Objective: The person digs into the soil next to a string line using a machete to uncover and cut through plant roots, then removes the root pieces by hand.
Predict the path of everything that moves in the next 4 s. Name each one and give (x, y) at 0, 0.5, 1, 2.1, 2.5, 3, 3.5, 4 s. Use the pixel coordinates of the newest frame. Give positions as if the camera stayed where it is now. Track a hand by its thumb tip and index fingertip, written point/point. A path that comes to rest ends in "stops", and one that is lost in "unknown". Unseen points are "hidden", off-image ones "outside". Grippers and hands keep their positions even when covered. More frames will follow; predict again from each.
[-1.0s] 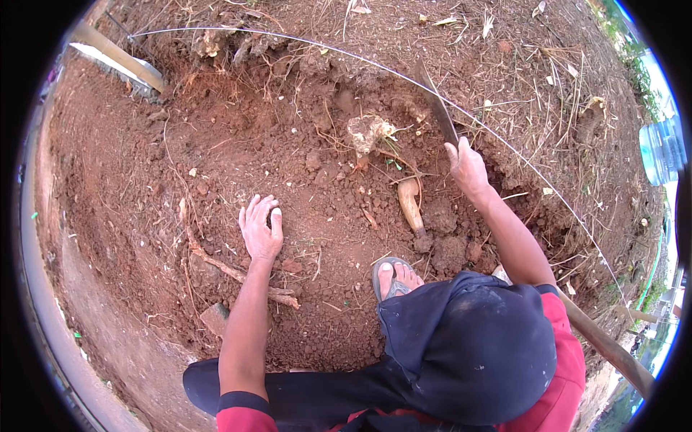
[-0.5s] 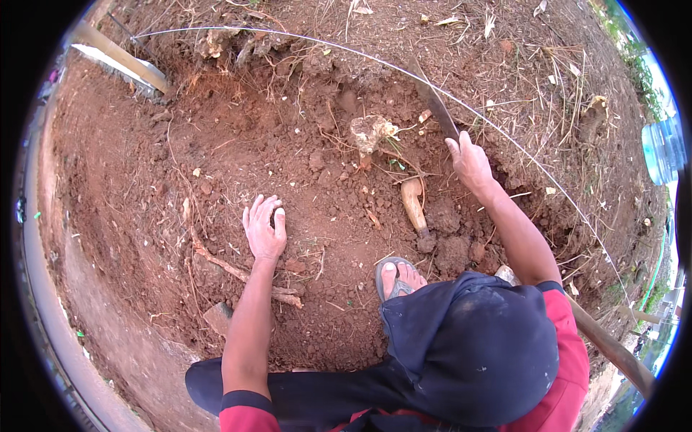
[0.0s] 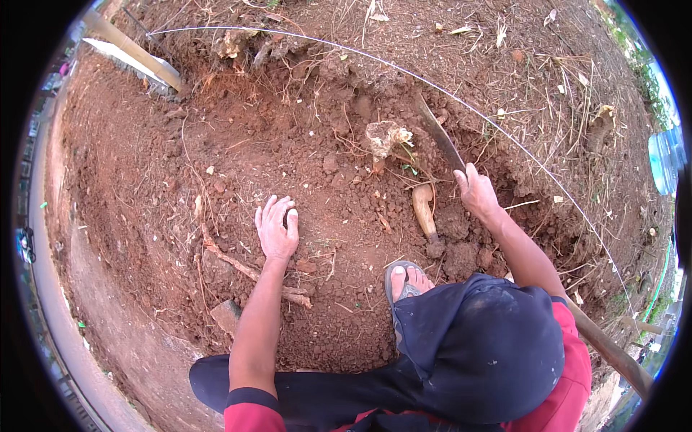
machete with a dark steel blade: (441, 138) (435, 174) (428, 185) (429, 185) (466, 116) (444, 93) (437, 101) (445, 124)
left hand: (294, 212)/(291, 204) (290, 212)/(289, 204) (290, 213)/(291, 205) (296, 223)/(292, 213) (299, 224)/(293, 216) (296, 221)/(292, 212) (294, 220)/(287, 211) (400, 153)/(383, 122)
right hand: (459, 167)/(469, 168) (443, 205)/(451, 206) (433, 207)/(430, 212) (446, 215)/(441, 230) (441, 163)/(448, 165) (444, 138)/(452, 146) (438, 144)/(445, 153) (442, 162)/(442, 173)

